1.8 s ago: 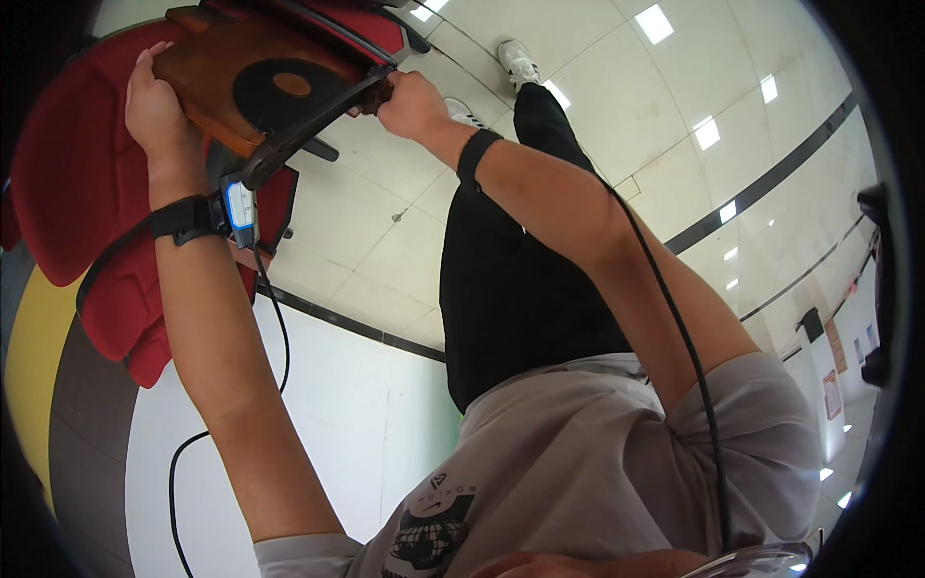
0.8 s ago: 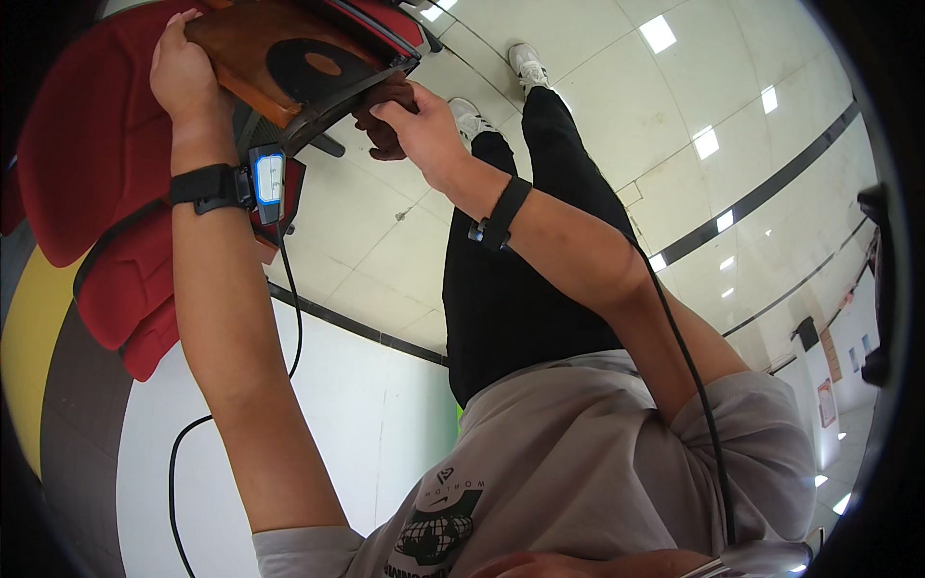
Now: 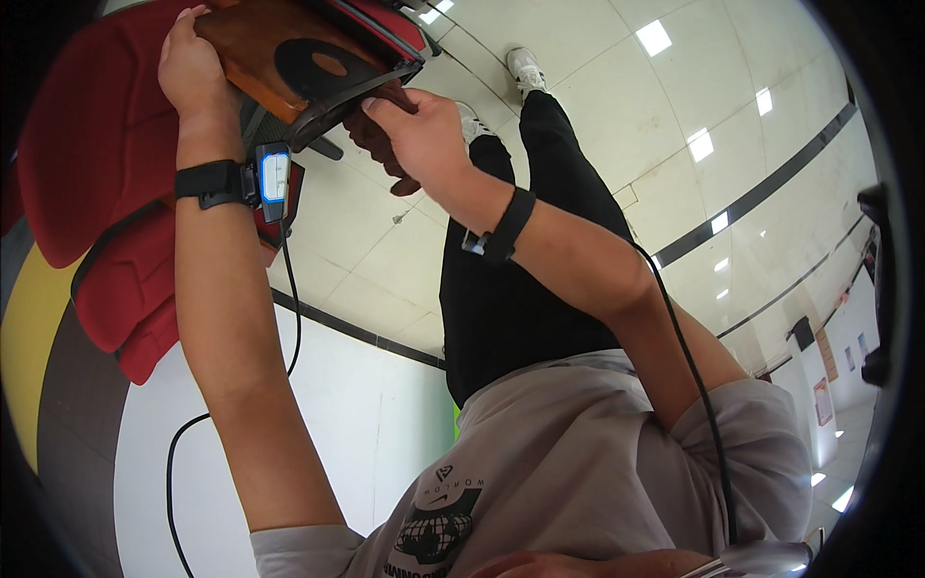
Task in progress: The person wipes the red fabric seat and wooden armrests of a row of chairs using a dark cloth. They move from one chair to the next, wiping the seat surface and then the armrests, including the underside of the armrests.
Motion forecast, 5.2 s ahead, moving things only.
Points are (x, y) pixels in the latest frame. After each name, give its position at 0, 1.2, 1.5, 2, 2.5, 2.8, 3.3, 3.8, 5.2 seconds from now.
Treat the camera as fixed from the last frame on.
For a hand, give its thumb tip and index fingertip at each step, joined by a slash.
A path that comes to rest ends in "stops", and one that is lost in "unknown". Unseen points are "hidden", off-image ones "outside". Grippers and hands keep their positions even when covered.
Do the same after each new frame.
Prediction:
dark brown cloth: (376, 133) (369, 118) (338, 129) (356, 128) (357, 136) (342, 128) (351, 124) (344, 120) (381, 107)
left hand: (186, 19)/(202, 2) (195, 8)/outside (190, 6)/outside (182, 3)/outside outside outside (207, 2)/outside (206, 4)/outside (202, 12)/outside
right hand: (370, 106)/(363, 123) (349, 121)/(353, 122) (324, 173)/(343, 158) (343, 148)/(362, 106) (326, 154)/(343, 109) (341, 148)/(340, 108) (356, 147)/(348, 122) (351, 166)/(331, 145) (397, 125)/(387, 95)

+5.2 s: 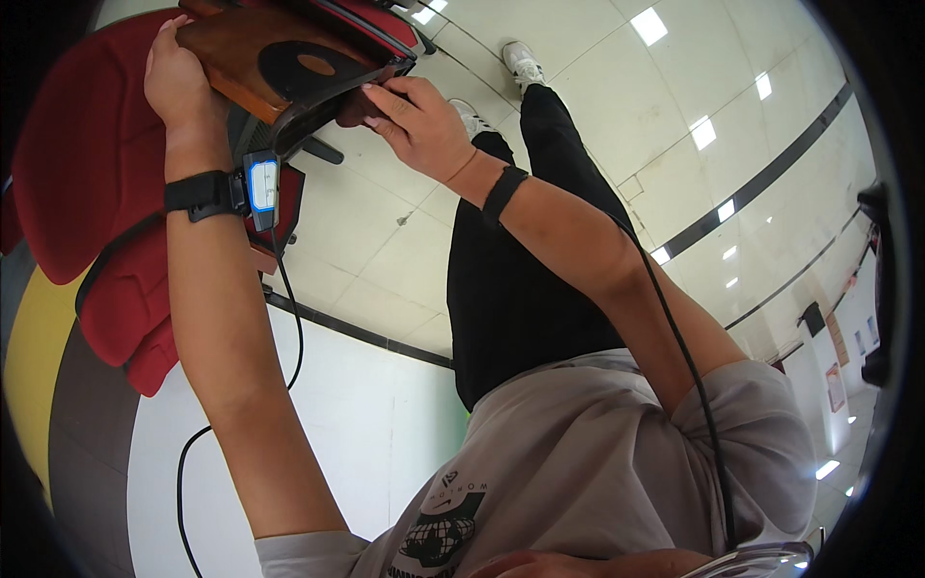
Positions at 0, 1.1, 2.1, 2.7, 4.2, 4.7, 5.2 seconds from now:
dark brown cloth: (357, 107) (374, 141) (502, 126) (621, 74) (444, 116) (435, 33) (425, 75)
wooden folding writing tablet: (275, 61) (258, 84) (333, 128) (443, 93) stops
left hand: (173, 30)/(188, 11) (155, 54)/(169, 34) (209, 59)/(217, 39) (573, 148)/(570, 130) (424, 177)/(427, 175) (418, 170)/(420, 169) (424, 178)/(426, 179)
right hand: (375, 124)/(361, 94) (384, 106)/(386, 89) (546, 114)/(534, 71) (661, 68)/(659, 36) (464, 145)/(451, 131) (446, 51)/(425, 35) (390, 127)/(372, 122)

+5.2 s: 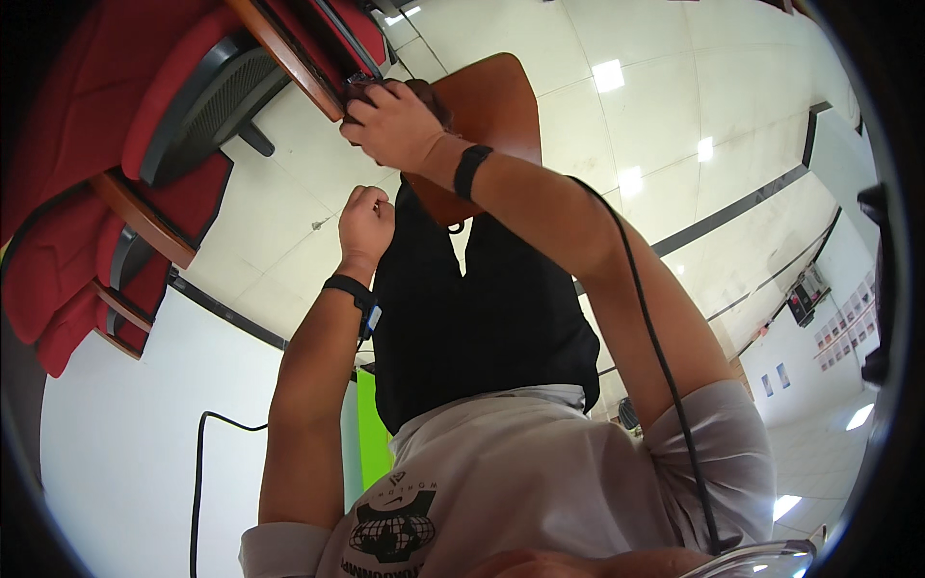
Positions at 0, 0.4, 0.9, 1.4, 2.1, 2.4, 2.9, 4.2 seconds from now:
dark brown cloth: (419, 98) (504, 53) (494, 129) (453, 186) (536, 176) (451, 247) (455, 239) (379, 155)
wooden folding writing tablet: (477, 127) (477, 127) (477, 127) (477, 127) (458, 153) (402, 188) (391, 186) (292, 85)
hinged wooden armrest cover: (292, 61) (292, 61) (292, 61) (292, 61) (292, 61) (292, 61) (292, 61) (244, 22)
left hand: (382, 201)/(384, 202) (386, 182)/(388, 181) (392, 171)/(394, 167) (377, 162)/(378, 159) (338, 101)/(329, 138) (335, 126)/(335, 158) (410, 176)/(387, 189) (276, 76)/(292, 80)
right hand: (366, 143)/(350, 132) (499, 64)/(510, 38) (491, 160)/(481, 139) (477, 212)/(458, 197) (523, 187)/(543, 152) (449, 276)/(463, 219) (454, 248)/(453, 193) (379, 203)/(343, 136)

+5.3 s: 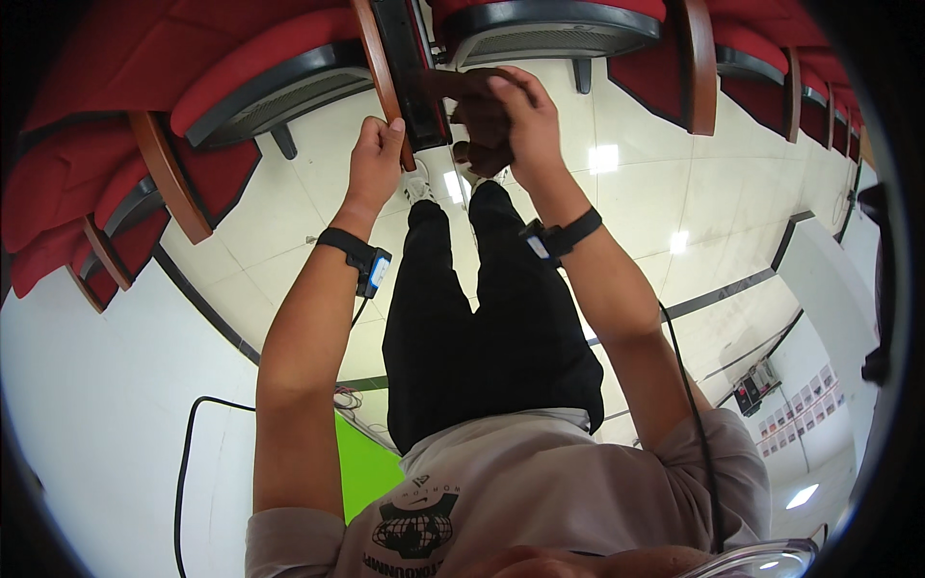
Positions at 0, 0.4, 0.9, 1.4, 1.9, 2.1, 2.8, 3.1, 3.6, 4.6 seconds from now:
dark brown cloth: (481, 118) (525, 110) (498, 107) (404, 31) outside outside (395, 22) (401, 48) (412, 93) (405, 62)
hinged wooden armrest cover: (382, 75) (380, 73) (401, 54) (407, 77) stops
red folding seat cushion: (257, 64) (257, 64) (257, 64) (257, 64) (274, 54) (286, 54) (272, 60) (277, 61) (262, 67) (311, 139)
left hand: (399, 121)/(391, 141) (401, 122)/(383, 143) (442, 114)/(429, 124) (354, 117)/(350, 121) (254, 44)/(252, 43) (264, 41)/(260, 44) (270, 45)/(266, 46) (266, 46)/(264, 46) (273, 34)/(268, 38) (354, 188)/(343, 179)
right hand: (496, 80)/(493, 70) (553, 76)/(538, 65) (506, 81)/(509, 68) (397, 77)/(382, 44) (358, 3)/outside outside outside outside (426, 158)/(396, 118) (400, 120)/(388, 100)

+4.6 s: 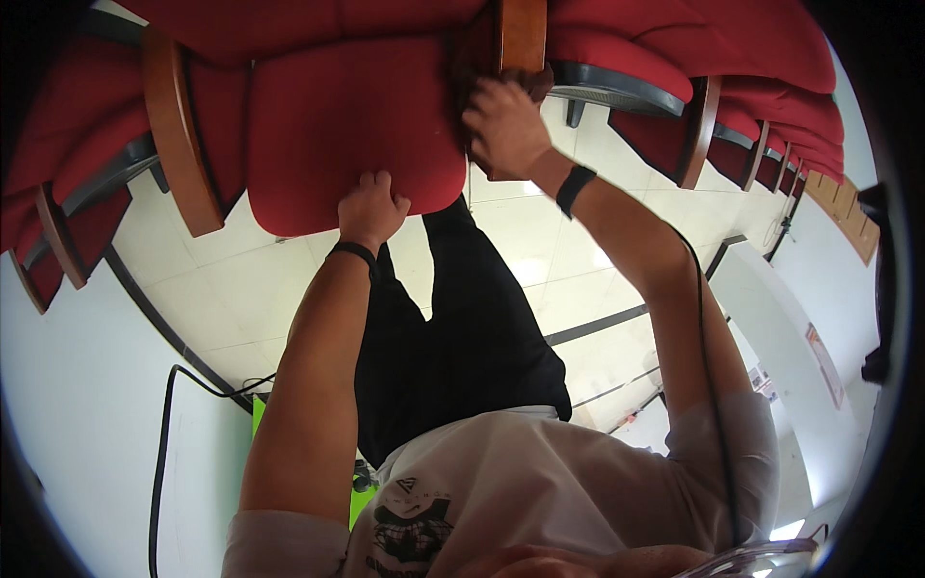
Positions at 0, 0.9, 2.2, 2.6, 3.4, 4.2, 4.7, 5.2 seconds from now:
dark brown cloth: (499, 87) (491, 108) (491, 115) (526, 17) (423, 66) (310, 110) (371, 99) (408, 135)
left hand: (396, 196)/(382, 184) (406, 217)/(387, 194) (401, 203)/(393, 196) (333, 190)/(319, 182) (337, 176)/(327, 186) (335, 170)/(321, 188) (333, 170)/(317, 189) (330, 170)/(313, 189)
right hand: (478, 140)/(469, 117) (480, 146)/(465, 127) (492, 135)/(494, 122) (497, 57)/(500, 47) (394, 99)/(408, 72) (298, 131)/(314, 108) (346, 102)/(380, 74) (398, 136)/(422, 118)

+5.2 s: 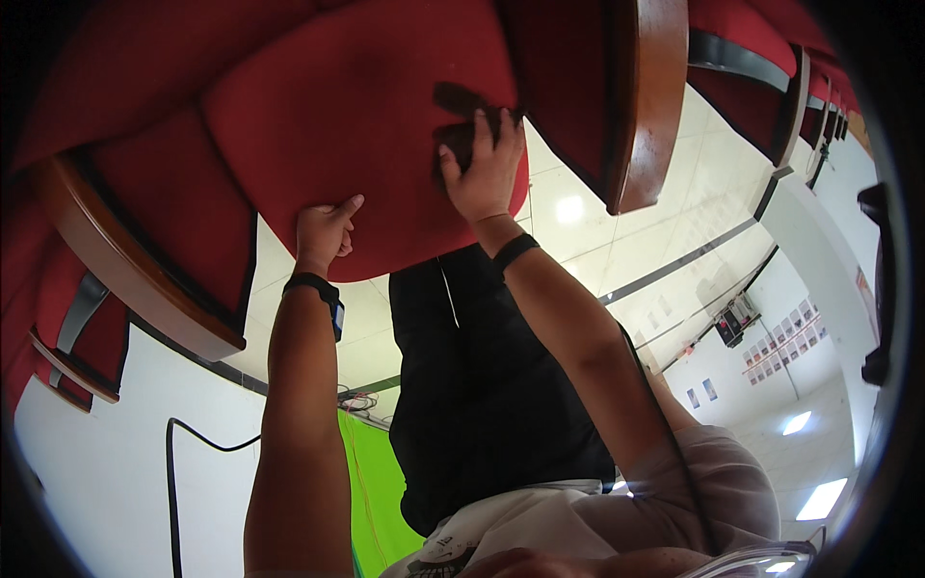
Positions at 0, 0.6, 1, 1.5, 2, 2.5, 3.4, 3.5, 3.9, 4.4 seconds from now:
dark brown cloth: (462, 133) (448, 139) (392, 59) (456, 139) (447, 149) (394, 63) (443, 153) (486, 168) (463, 93) (480, 146)
right hand: (447, 136)/(477, 106) (435, 160)/(443, 128) (369, 60)/(377, 21) (417, 122)/(422, 88) (438, 163)/(434, 129) (400, 88)/(403, 49) (460, 191)/(457, 153) (484, 194)/(498, 164) (447, 125)/(459, 96) (475, 154)/(497, 127)

